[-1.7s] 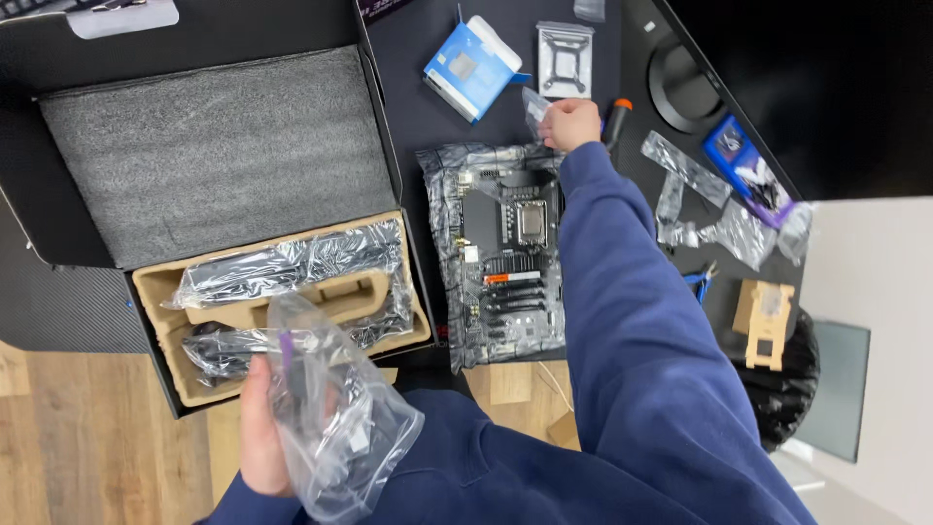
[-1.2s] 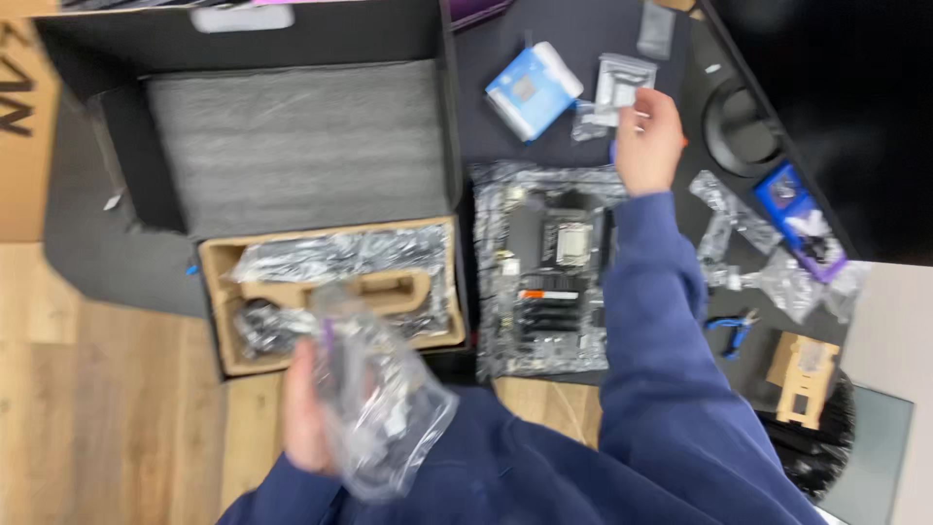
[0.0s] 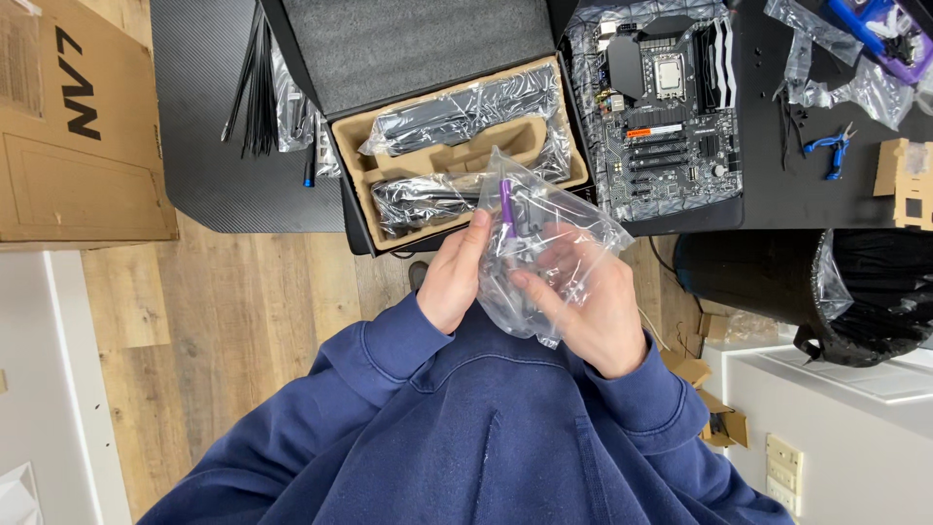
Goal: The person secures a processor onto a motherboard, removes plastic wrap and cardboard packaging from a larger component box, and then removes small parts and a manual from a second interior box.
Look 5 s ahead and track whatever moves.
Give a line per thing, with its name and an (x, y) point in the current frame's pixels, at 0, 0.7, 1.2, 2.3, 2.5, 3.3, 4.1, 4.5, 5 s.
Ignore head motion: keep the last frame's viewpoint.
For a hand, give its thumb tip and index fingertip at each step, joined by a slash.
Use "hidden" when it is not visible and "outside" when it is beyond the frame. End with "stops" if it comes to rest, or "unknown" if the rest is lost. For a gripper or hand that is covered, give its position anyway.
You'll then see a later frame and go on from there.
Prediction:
large clear zip bag: (545, 248) (527, 249) (501, 232) (554, 167) (566, 139) (551, 231) (563, 179) (551, 183) (555, 162)
small clear packet with white label: hidden (553, 263) (704, 239) outside stops
purple thermal paste syringe: (506, 201) (496, 204) (471, 174) (488, 148) (498, 117) (521, 181) outside (628, 18) (631, 2)
black plastic clip: hidden hidden (489, 164) (525, 92) (531, 79) (520, 161) (542, 109) (515, 126) (513, 101)
left hand: (485, 211)/(529, 242) (462, 193)/(497, 224) (457, 176)/(489, 193) (515, 113)/(539, 126) (498, 90)/(530, 110) (486, 188)/(516, 227) (509, 129)/(533, 155) (499, 143)/(516, 143) (478, 125)/(524, 152)
right hand: (514, 281)/(543, 242) (527, 269)/(539, 246) (702, 284)/(718, 255) outside (689, 3)/outside (544, 218)/(546, 204) outside outside (693, 38)/(678, 35)

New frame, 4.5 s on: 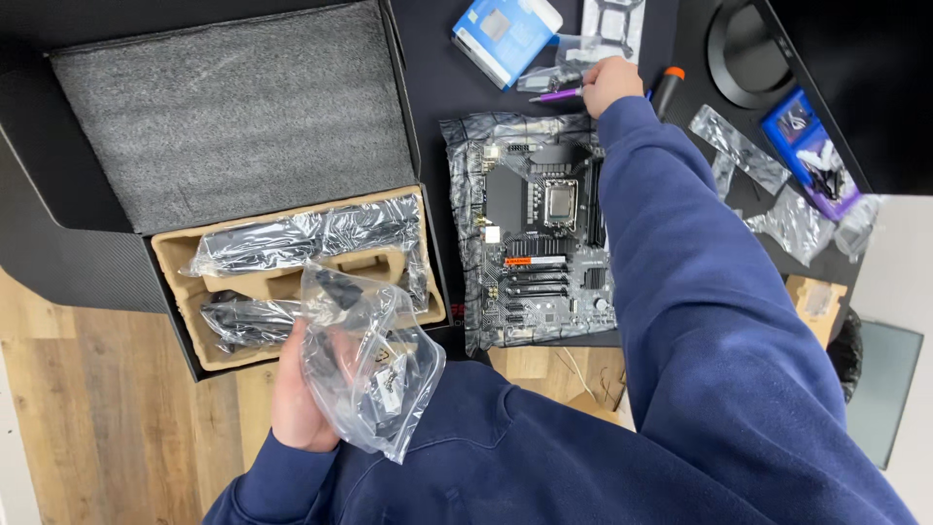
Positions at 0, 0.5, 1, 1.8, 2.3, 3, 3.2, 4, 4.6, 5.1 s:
large clear zip bag: (369, 360) (358, 358) (323, 438) (286, 453) (267, 462) (268, 474) (261, 480) (259, 504) (261, 492) (265, 473)
purple thermal paste syringe: (558, 96) (538, 101) stops
black plastic clip: (338, 287) (314, 285) (301, 351) (250, 390) (224, 401) (237, 396) (235, 395) (234, 407) hidden hidden
left hand: (302, 322)/(345, 300) (269, 309)/(321, 345) (275, 381)/(320, 390) (259, 452)/(281, 437) (234, 457)/(248, 452) (243, 453)/(252, 446) (240, 458)/(259, 437) (251, 462)/(273, 442) (261, 472)/(281, 447) outside/(264, 431)
right hand: (588, 89)/(587, 84) (516, 255)/(507, 241) (295, 512)/(298, 485) (315, 491)/(302, 471) (329, 483)/(318, 472) outside outside outside outside outside

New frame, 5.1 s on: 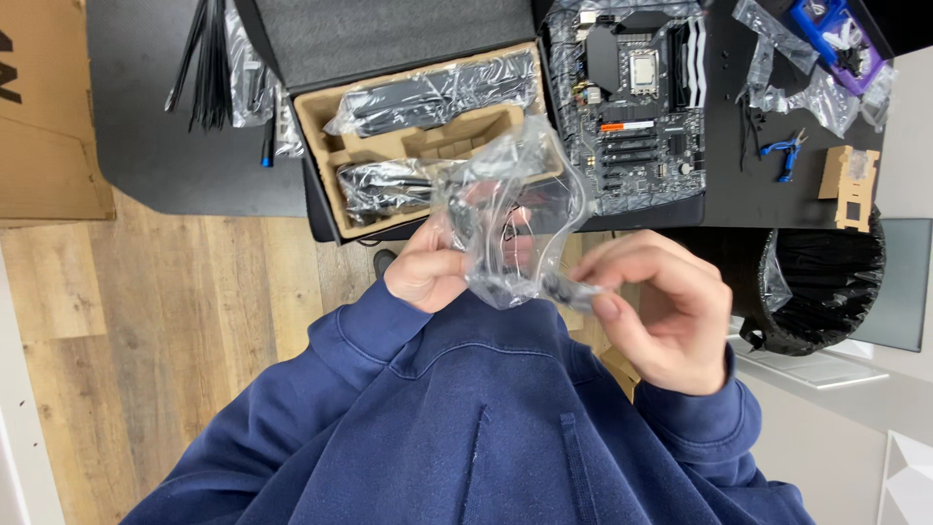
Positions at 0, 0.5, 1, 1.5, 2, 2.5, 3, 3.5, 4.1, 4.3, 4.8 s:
large clear zip bag: (513, 216) (556, 156) (520, 170) (587, 116) (582, 187) (541, 236) (524, 226) (540, 232) (526, 226) (528, 225) (527, 235)
tiny packet of screws: (570, 290) (768, 31) outside outside hidden hidden hidden hidden hidden hidden hidden
left hand: (480, 268)/(500, 187) (523, 197)/(534, 129) (511, 210)/(494, 148) (570, 160)/(561, 93) (557, 221)/(569, 147) (501, 275)/(533, 193) (480, 272)/(517, 177) (496, 250)/(524, 195) (509, 228)/(522, 192) (506, 228)/(519, 191) (503, 239)/(513, 203)
right hand: (591, 290)/(595, 293) (765, 35)/(776, 46) outside (718, 67)/(686, 74) (597, 222)/(590, 215) (533, 269)/(539, 257) (501, 274)/(529, 249) (505, 271)/(517, 253) (538, 256)/(527, 235) (542, 256)/(529, 240) (556, 237)/(537, 238)

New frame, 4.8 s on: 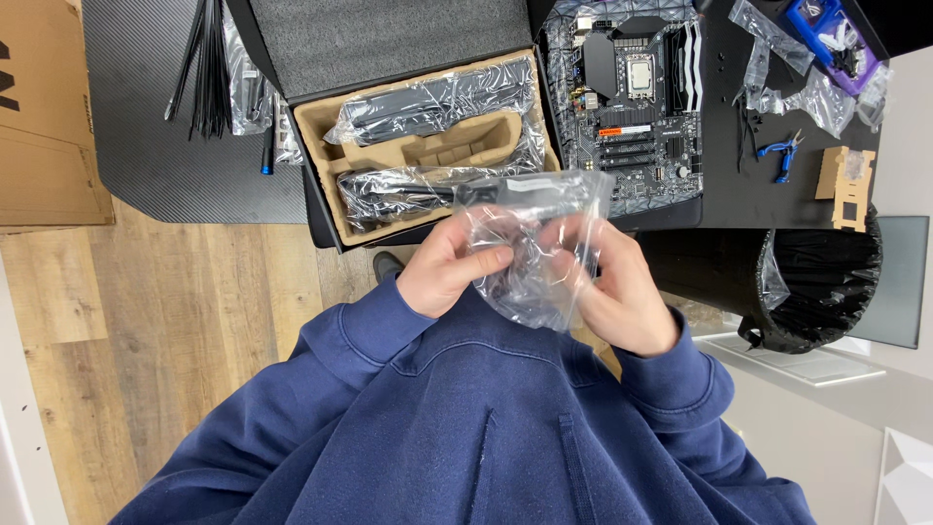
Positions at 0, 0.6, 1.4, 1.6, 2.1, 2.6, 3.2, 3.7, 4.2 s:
large clear zip bag: (534, 248) (542, 272) (530, 288) (523, 286) (514, 282) (503, 274) (507, 265) (523, 246) (549, 187)
black plastic clip: hidden hidden hidden hidden (580, 281) (583, 277) (582, 271) (586, 263) (796, 156)
black plastic clip: hidden hidden hidden hidden (531, 253) (527, 262) (519, 252) (525, 240) (747, 116)
left hand: (510, 252)/(519, 216) (523, 280)/(540, 268) (511, 292)/(521, 297) (510, 293)/(512, 304) (493, 288)/(508, 297) (476, 277)/(498, 278) (484, 269)/(490, 268) (497, 252)/(515, 248) (510, 186)/(516, 189)
right hand: (563, 250)/(543, 252) (545, 249)/(560, 248) (522, 262)/(544, 280) (508, 265)/(539, 284) (517, 272)/(534, 260) (530, 276)/(542, 263) (526, 261)/(529, 248) (534, 256)/(541, 251) (738, 136)/(751, 134)

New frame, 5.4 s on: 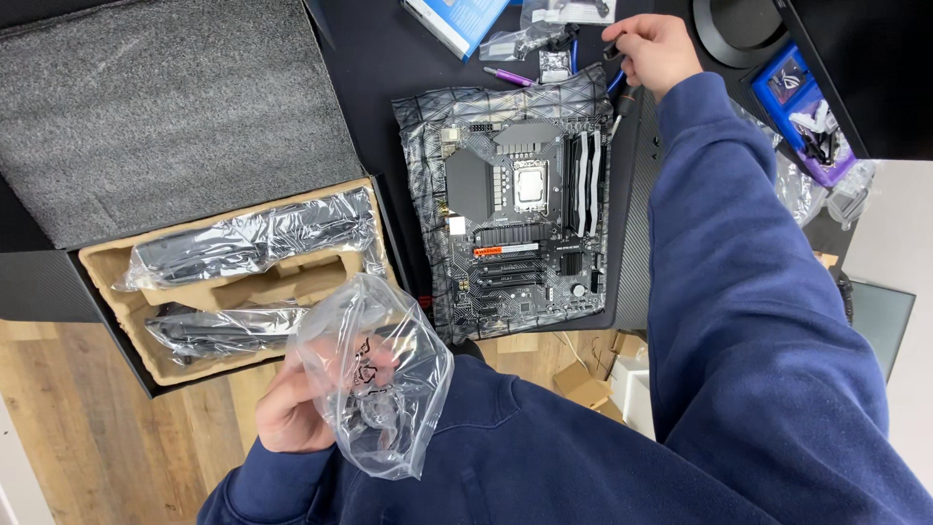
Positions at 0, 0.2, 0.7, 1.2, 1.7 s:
black plastic clip: (614, 50) (613, 49) (607, 64) (602, 53) (596, 39)
left hand: (332, 377)/(349, 381) (323, 387)/(340, 389) (315, 395)/(338, 392) (315, 396)/(334, 394) (319, 385)/(331, 388)
right hand: (623, 40)/(607, 39) (619, 42)/(602, 39) (613, 48)/(598, 46) (625, 57)/(614, 23) outside

